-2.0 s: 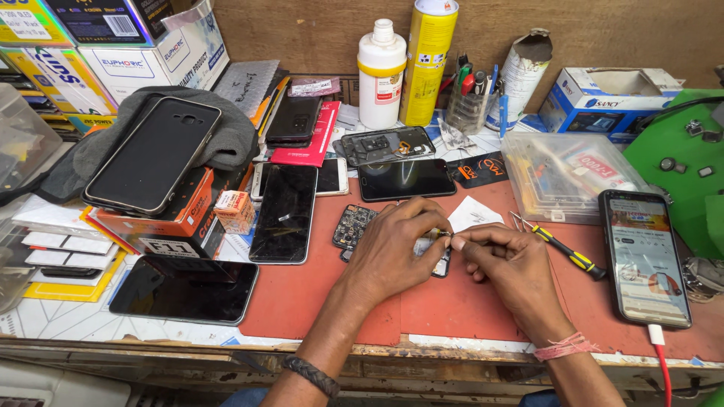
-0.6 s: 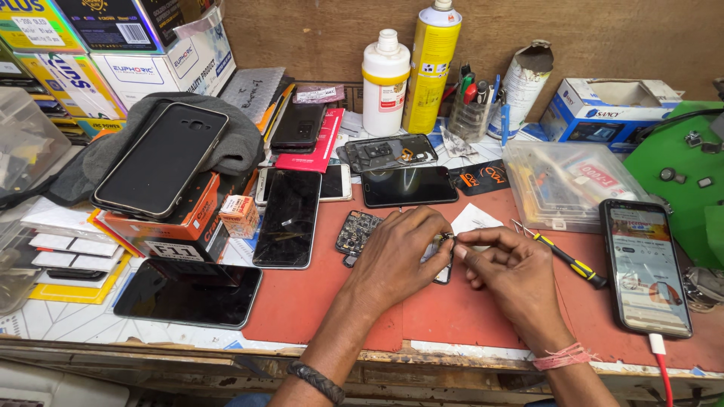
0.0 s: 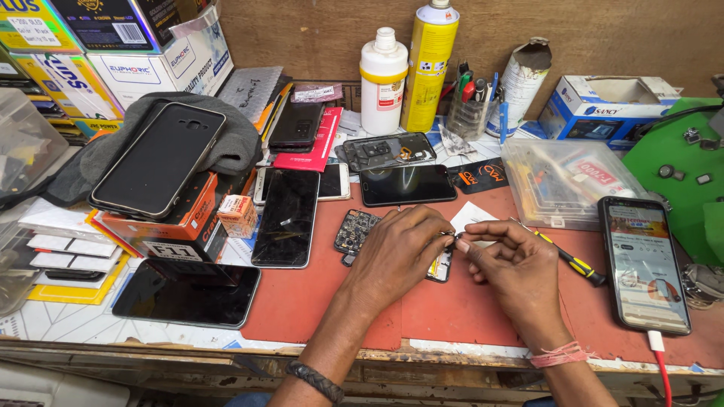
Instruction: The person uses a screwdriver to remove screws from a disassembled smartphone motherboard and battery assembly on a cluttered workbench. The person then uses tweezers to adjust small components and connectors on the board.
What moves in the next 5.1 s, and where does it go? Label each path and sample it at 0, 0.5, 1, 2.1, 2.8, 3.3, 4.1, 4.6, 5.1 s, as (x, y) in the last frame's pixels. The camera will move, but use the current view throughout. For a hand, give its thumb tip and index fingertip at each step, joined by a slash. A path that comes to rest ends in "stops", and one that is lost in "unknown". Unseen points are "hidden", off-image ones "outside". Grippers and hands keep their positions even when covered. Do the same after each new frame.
right hand: (463, 246)/(468, 231) (464, 243)/(470, 230) (464, 244)/(470, 230) (463, 245)/(470, 229) (464, 243)/(472, 232) (459, 245)/(466, 233) (459, 248)/(463, 236) (460, 247)/(460, 237) (457, 254)/(456, 241)

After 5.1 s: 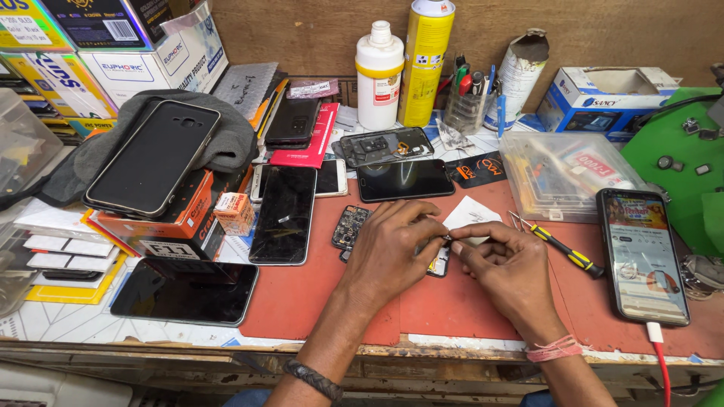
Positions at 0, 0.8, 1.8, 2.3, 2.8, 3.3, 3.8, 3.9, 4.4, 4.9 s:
left hand: (438, 241)/(440, 232) (432, 244)/(432, 235) (434, 249)/(438, 238) (443, 251)/(438, 235) (399, 202)/(399, 201) (367, 188)/(363, 190) (422, 216)/(405, 232) (369, 184)/(341, 155) (426, 249)/(434, 237) (428, 253)/(435, 245)

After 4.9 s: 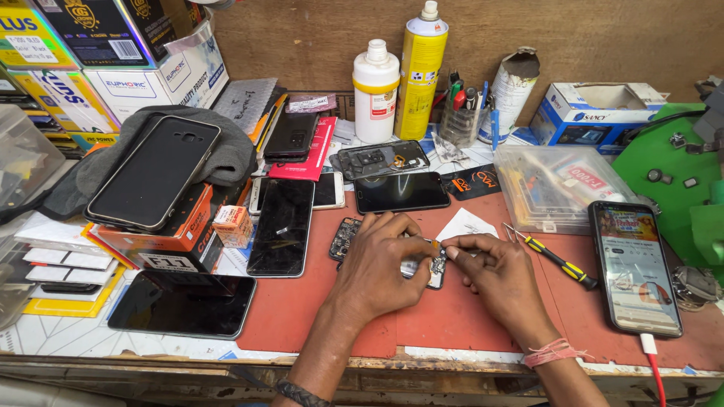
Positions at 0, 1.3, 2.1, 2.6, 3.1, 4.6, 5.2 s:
disassembled smartphone chassis: (387, 253) (387, 253) (387, 253) (387, 253) (388, 252) (403, 251) (403, 251)
small circuit board: (440, 258) (440, 253) (437, 259) (439, 259) (440, 259) (458, 256) (458, 254)
left hand: (423, 265)/(430, 257) (428, 253)/(421, 249) (427, 266)/(430, 254) (419, 268)/(420, 241) (412, 289)/(437, 218) (432, 249)/(421, 228) (433, 251)/(423, 233)

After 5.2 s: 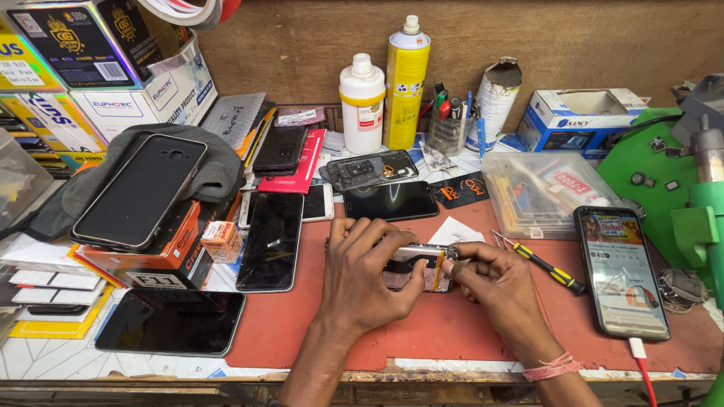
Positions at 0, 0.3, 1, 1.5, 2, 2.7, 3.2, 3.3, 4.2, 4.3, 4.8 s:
left hand: (422, 264)/(411, 246) (422, 266)/(411, 247) (433, 261)/(426, 240) (436, 264)/(420, 247) (433, 262)/(420, 247) (432, 266)/(429, 251) (435, 265)/(430, 243) (435, 262)/(430, 242) (433, 264)/(425, 246) stops

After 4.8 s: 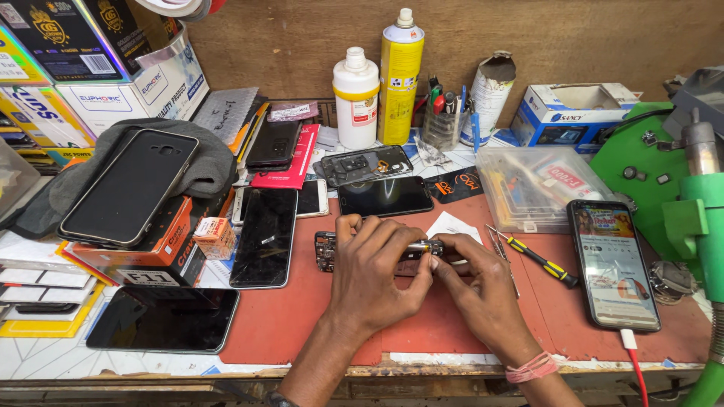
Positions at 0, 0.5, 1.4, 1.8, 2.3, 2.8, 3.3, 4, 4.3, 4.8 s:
right hand: (434, 265)/(432, 247) (443, 259)/(433, 244) (443, 259)/(432, 245) (442, 259)/(434, 244) (443, 261)/(434, 244) (447, 258)/(431, 245) (441, 261)/(434, 243) (435, 270)/(431, 247) stops

